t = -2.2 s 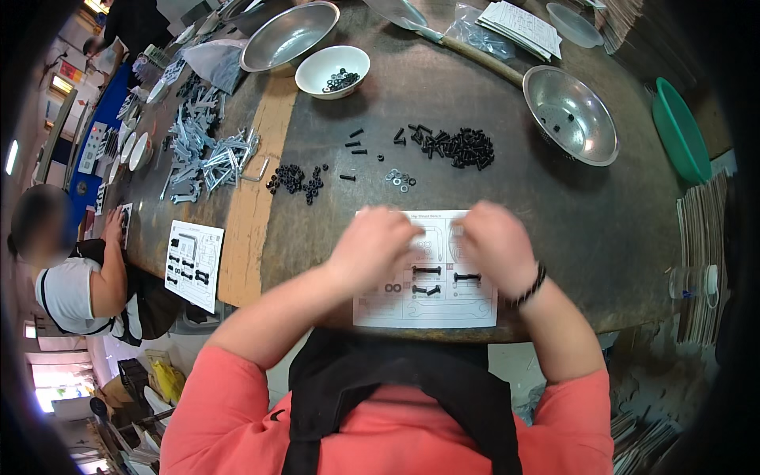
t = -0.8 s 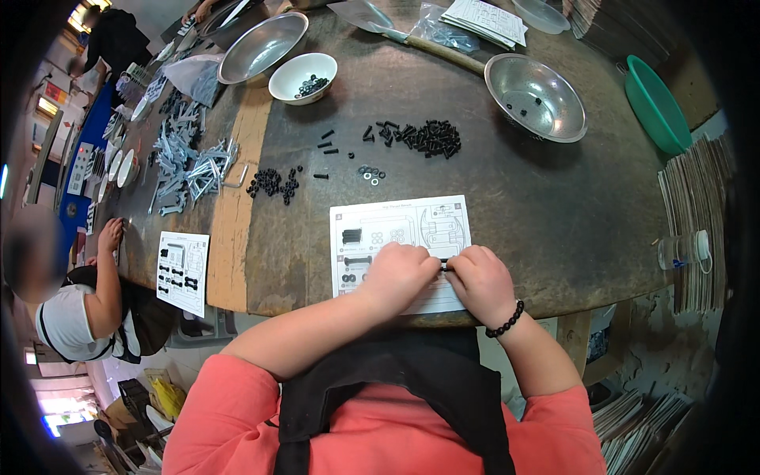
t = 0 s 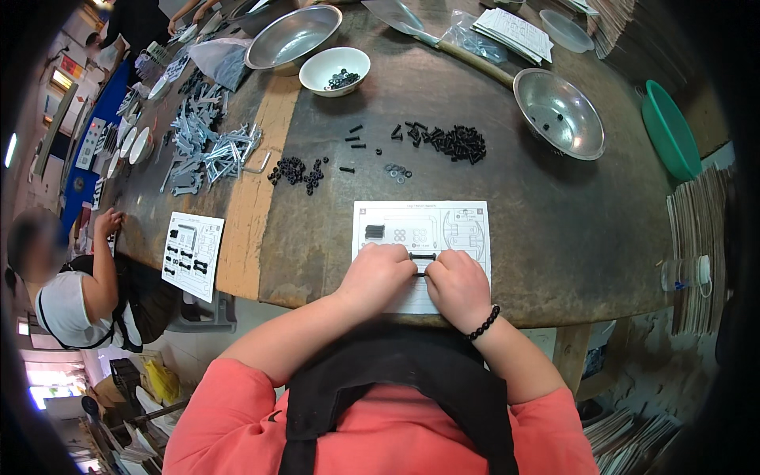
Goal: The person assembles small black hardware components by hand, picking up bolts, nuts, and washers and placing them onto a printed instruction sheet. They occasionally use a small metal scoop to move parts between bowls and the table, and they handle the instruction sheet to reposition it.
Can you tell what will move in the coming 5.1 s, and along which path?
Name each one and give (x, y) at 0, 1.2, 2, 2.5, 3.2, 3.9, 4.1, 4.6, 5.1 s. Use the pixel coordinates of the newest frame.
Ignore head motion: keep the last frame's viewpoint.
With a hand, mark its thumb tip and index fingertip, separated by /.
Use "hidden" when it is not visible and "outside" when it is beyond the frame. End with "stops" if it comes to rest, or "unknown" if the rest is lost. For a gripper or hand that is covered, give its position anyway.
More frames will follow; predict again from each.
printed instruction sheet: (420, 254) (420, 254) (420, 254) (420, 254) (419, 255) (421, 257) (418, 257) (362, 266) (290, 261)
silver hex key: (260, 169) (260, 169) (260, 169) (260, 169) (296, 138) (432, 220) (192, 217) stops
black bolt: hidden (392, 212) (380, 262) (372, 292) stops
left hand: (402, 280)/(410, 273) (388, 220)/(390, 210) (364, 300)/(372, 292) (318, 229)/(315, 216) (287, 151)/(293, 139) (417, 217)/(419, 207) (366, 222)/(368, 209) (292, 317)/(298, 313) (236, 297)/(245, 296)
right hand: (433, 278)/(434, 279) (457, 160)/(457, 160) (401, 298)/(402, 298) (421, 292)/(417, 280) (491, 268)/(491, 257) (491, 270)/(493, 259) (486, 270)/(489, 258) (430, 286)/(432, 273) (374, 297)/(368, 283)

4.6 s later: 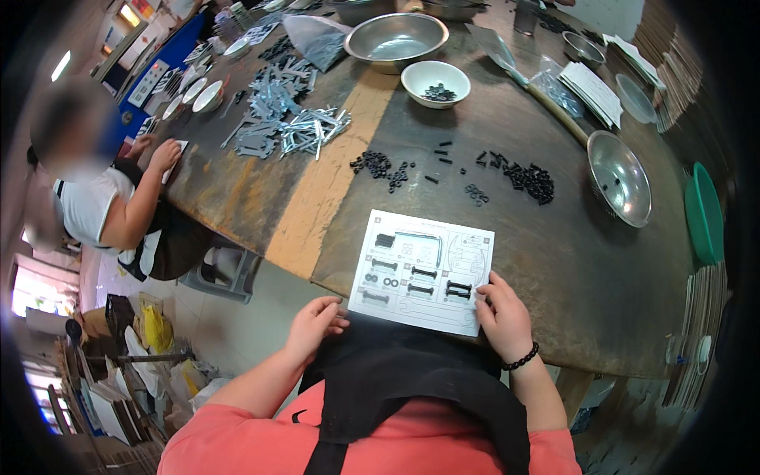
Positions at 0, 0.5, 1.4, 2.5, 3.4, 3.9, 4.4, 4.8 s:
printed instruction sheet: (423, 272) (346, 249) (256, 204) stops
stack of instruction sheets: (590, 94) (590, 94) (590, 94) (594, 99) (544, 123) (482, 245) (474, 265) (468, 277)
left hand: (334, 304)/(340, 301) (278, 270)/(287, 271) (206, 238)/(208, 237) (337, 305)/(342, 288) (350, 266)/(349, 243) (415, 236)/(408, 191) (414, 267)/(399, 206) (405, 243)/(389, 211)
right hand: (477, 306)/(481, 295) (425, 304)/(423, 289) (545, 202)/(545, 195) (599, 108)/(593, 115) (597, 165)/(603, 162) (534, 291)/(581, 249) (505, 304)/(540, 265) (520, 289)/(539, 262)

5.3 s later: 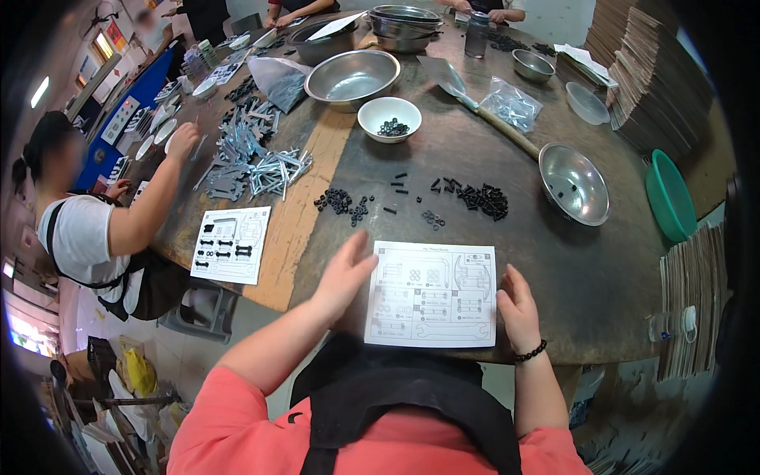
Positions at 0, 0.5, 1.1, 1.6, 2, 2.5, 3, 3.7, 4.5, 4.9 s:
bunch of black threaded studs: hidden hidden hidden hidden (382, 245) (391, 277) (392, 273) stops
black threaded stud: hidden hidden hidden (400, 191) (399, 197) (413, 264) (408, 261) (416, 265) hidden hidden
left hand: (374, 256)/(364, 230) (385, 210)/(394, 203) (396, 191)/(400, 187) (378, 182)/(388, 177) (378, 252)/(384, 242) (385, 285)/(389, 278) (388, 283)/(390, 267) (391, 281)/(393, 266) (367, 258)/(367, 241) (382, 214)/(386, 194)
right hand: (496, 295)/(503, 270) (480, 261)/(476, 254) (438, 183)/(436, 183) (409, 191)/(405, 188) (407, 199)/(407, 195) (418, 269)/(418, 266) (408, 266)/(409, 263) (417, 269)/(417, 269) (455, 253)/(453, 250) (468, 220)/(466, 215)

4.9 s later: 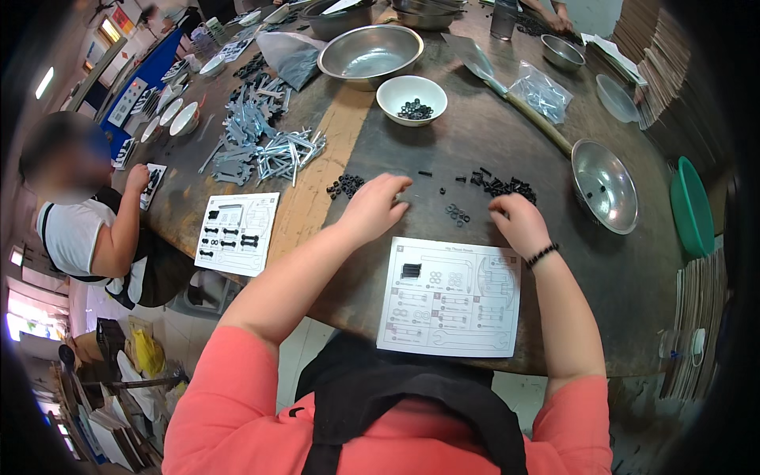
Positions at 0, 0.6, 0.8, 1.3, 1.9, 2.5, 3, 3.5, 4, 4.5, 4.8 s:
black bolt: hidden hidden hidden (470, 267) (458, 301) stops
black bolt: hidden hidden hidden hidden hidden hidden (486, 250) (479, 306) stops
black bolt: hidden hidden hidden hidden hidden hidden (500, 264) (490, 308) stops
left hand: (401, 205)/(406, 183) (454, 179)/(463, 170) (455, 181)/(462, 174) (435, 295)/(440, 285) (433, 302)/(438, 298) (473, 196)/(481, 187) (478, 252)/(488, 245) (466, 307)/(472, 304) (469, 305)/(475, 296) (476, 196)/(480, 192) (482, 217)/(484, 210)
right hand: (492, 215)/(491, 209) (473, 183)/(474, 176) (474, 183)/(473, 178) (472, 268)/(465, 261) (462, 307)/(461, 301) (501, 205)/(500, 198) (507, 270)/(508, 265) (497, 310)/(496, 307) (495, 305)/(496, 300) (524, 216)/(525, 209) (520, 236)/(524, 233)

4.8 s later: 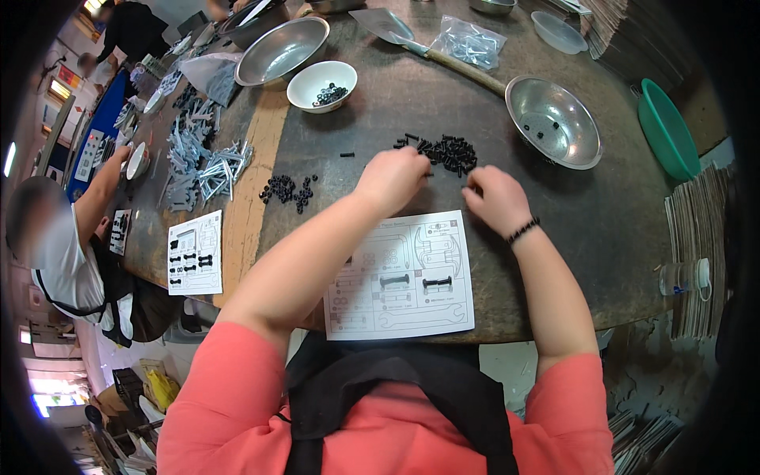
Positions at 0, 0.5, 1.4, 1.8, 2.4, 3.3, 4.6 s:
black bolt: (427, 175) (415, 285) (435, 290) stops
black bolt: (465, 188) (459, 221) (442, 288) stops
left hand: (420, 184)/(421, 177) (404, 294)/(408, 283) (421, 298)/(422, 293) (412, 251)/(419, 231) (399, 157)/(404, 151) (379, 306)/(387, 297) (420, 158)/(422, 148)
right hand: (468, 195)/(473, 192) (483, 266)/(489, 255) (448, 292)/(449, 291) (470, 247)/(469, 233) (465, 167)/(461, 166) (419, 285)/(420, 283) (448, 172)/(460, 165)

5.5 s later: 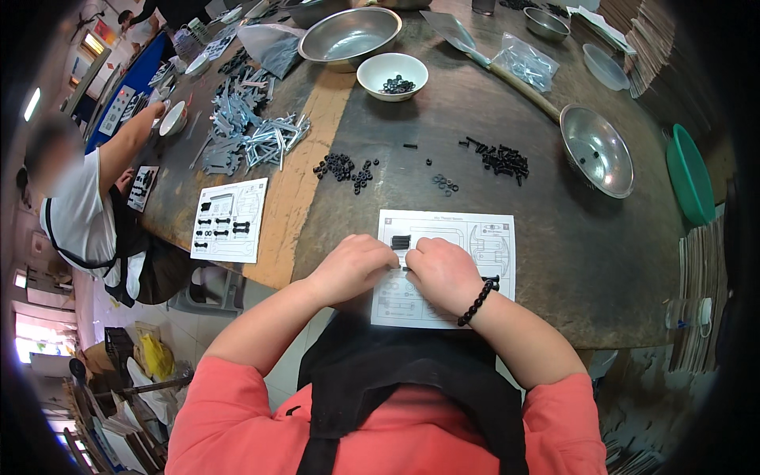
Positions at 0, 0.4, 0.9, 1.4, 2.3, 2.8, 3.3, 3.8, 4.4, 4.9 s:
black bolt: hidden hidden hidden hidden (410, 290) (409, 306) (406, 307) (413, 309) stops
left hand: (383, 273)/(392, 266) (389, 275)/(396, 268) (385, 278)/(392, 264) (457, 152)/(463, 144) (383, 304)/(388, 291) (385, 310)/(390, 305) (386, 303)/(388, 291) (365, 194)/(359, 184) (360, 200)/(360, 193) (372, 248)/(375, 239)
right hand: (411, 273)/(417, 268) (420, 271)/(419, 269) (418, 273)/(417, 267) (487, 164)/(487, 162) (423, 284)/(416, 282) (418, 309)/(420, 308) (418, 305)/(421, 301) (390, 183)/(384, 179) (379, 185)/(373, 176) (438, 184)/(434, 182)

